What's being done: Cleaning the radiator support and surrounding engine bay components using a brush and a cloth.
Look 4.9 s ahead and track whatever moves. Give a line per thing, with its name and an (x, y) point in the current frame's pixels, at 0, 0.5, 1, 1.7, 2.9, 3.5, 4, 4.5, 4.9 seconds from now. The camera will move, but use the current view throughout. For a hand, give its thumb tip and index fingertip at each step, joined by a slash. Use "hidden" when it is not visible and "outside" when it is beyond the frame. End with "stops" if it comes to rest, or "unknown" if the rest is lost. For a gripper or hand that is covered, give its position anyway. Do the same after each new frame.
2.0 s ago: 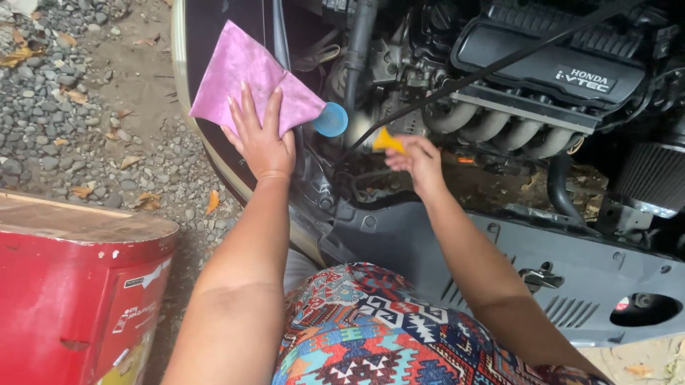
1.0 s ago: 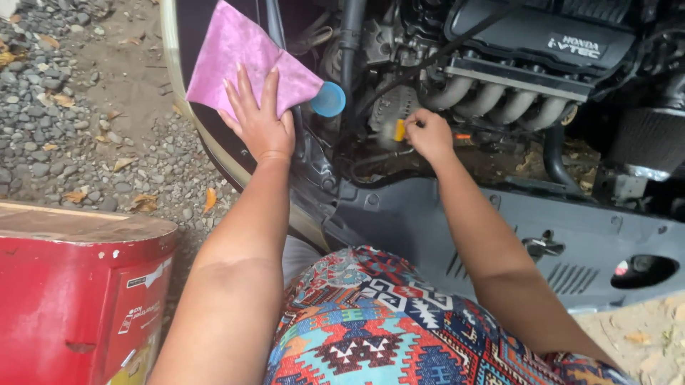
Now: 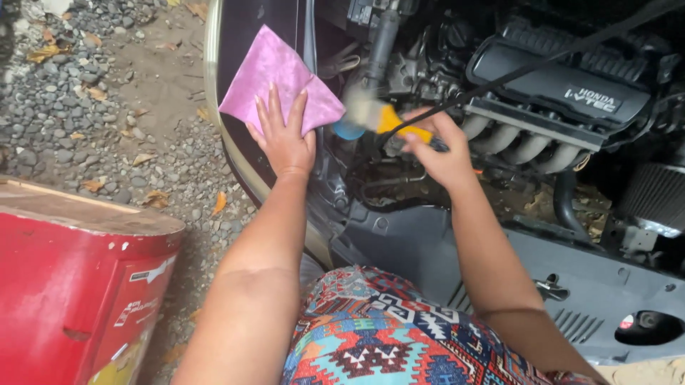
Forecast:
pink cloth: (278, 86) (278, 87) (278, 87) (279, 86) (280, 89) (279, 86) (277, 109) (308, 192) (305, 174)
yellow-handled paintbrush: (391, 121) (381, 121) (382, 125) (404, 123) (377, 162) (366, 152) (371, 156) (425, 173) (457, 218)
left hand: (307, 127)/(306, 95) (311, 129)/(306, 94) (309, 129)/(303, 93) (312, 130)/(303, 93) (310, 132)/(305, 94) (308, 132)/(306, 94) (284, 152)/(296, 136) (297, 199)/(298, 185) (289, 197)/(301, 182)
right hand: (411, 137)/(409, 121) (397, 125)/(395, 116) (402, 122)/(399, 114) (423, 124)/(422, 122) (387, 171)/(385, 160) (372, 164)/(373, 154) (376, 173)/(373, 162) (431, 194)/(430, 182) (470, 229)/(470, 222)

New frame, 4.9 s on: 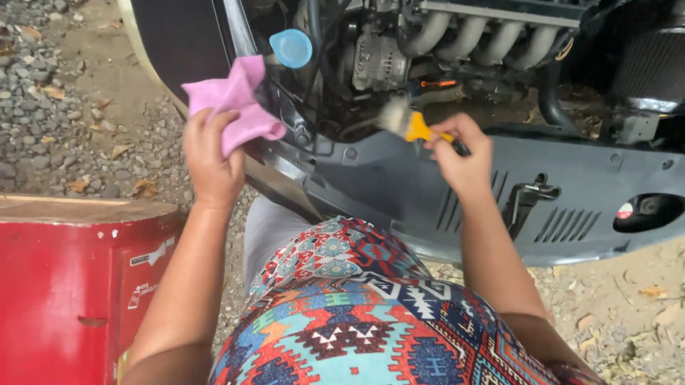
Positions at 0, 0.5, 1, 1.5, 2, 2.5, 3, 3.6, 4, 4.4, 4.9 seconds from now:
pink cloth: (236, 107) (221, 155) (307, 141) (302, 163) (294, 184) (274, 195) (183, 93) (213, 72) outside outside (176, 100)
yellow-handled paintbrush: (418, 128) (362, 147) (457, 149) (468, 165) (395, 178) (405, 153) (414, 166) (413, 163) (404, 143) (397, 132) (398, 142)
left hand: (226, 136)/(233, 115) (229, 185)/(231, 159) (325, 176)/(322, 146) (303, 200)/(322, 172) (316, 206)/(295, 188) (292, 197)/(274, 182) (221, 77)/(199, 60) (267, 102)/(240, 65) unknown
right hand: (434, 137)/(432, 130) (374, 142)/(379, 138) (473, 160)/(470, 155) (483, 183)/(486, 179) (417, 202)/(416, 190) (417, 172)/(416, 160) (423, 189)/(421, 175) (424, 185)/(418, 172) (409, 171)/(405, 153) (395, 162)/(397, 144) (392, 172)/(389, 150)

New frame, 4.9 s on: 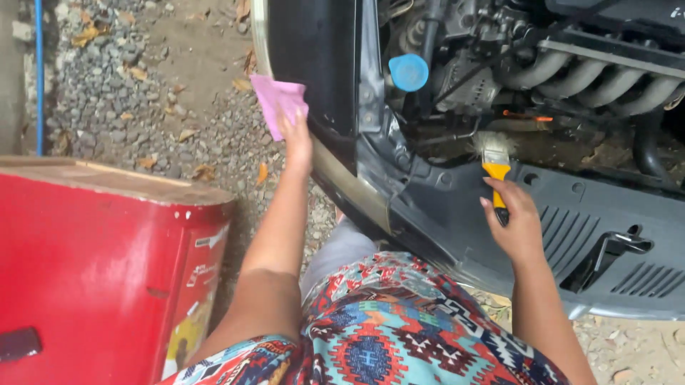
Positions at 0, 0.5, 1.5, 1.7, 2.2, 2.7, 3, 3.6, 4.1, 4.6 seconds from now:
pink cloth: (278, 104) (382, 171) (461, 229) (468, 202) (487, 242) (558, 167) (493, 240) (328, 228) (317, 256) (324, 260)
yellow-handled paintbrush: (496, 173) (518, 177) (632, 209) (661, 210) (674, 227) outside (667, 249) (592, 215) (579, 223) (583, 226)
left hand: (299, 109)/(280, 103) (417, 187)/(400, 168) (450, 254)/(479, 241) (488, 237)/(491, 206) (477, 264)/(500, 251) (544, 211)/(570, 183) (474, 260)/(501, 254) (348, 239)/(332, 229) (337, 268)/(319, 260) (344, 272)/(324, 259)
right hand: (483, 201)/(485, 180) (503, 208)/(507, 187) (630, 232)/(625, 216) (675, 228)/(661, 213) outside/(675, 229) outside outside/(665, 251) (620, 212)/(595, 215) (595, 217)/(580, 223) (600, 226)/(583, 227)

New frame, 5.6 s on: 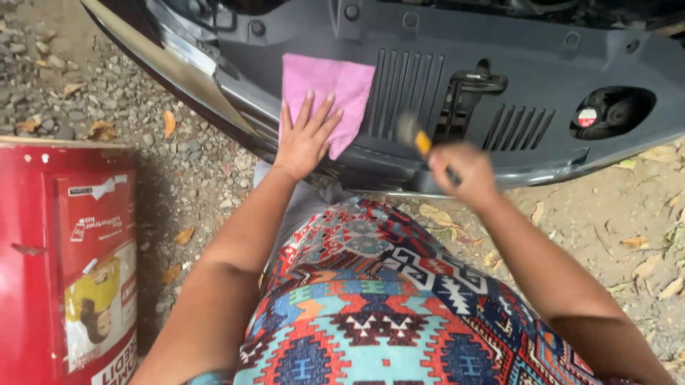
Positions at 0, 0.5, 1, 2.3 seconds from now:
pink cloth: (325, 101) (286, 107) stops
yellow-handled paintbrush: (425, 145) (437, 157) (455, 125) (461, 30)
left hand: (334, 136)/(343, 108) (303, 143)/(309, 113) stops
right hand: (433, 155)/(432, 151) (446, 168)/(446, 163) (462, 132)/(458, 130) (493, 23)/(482, 28)

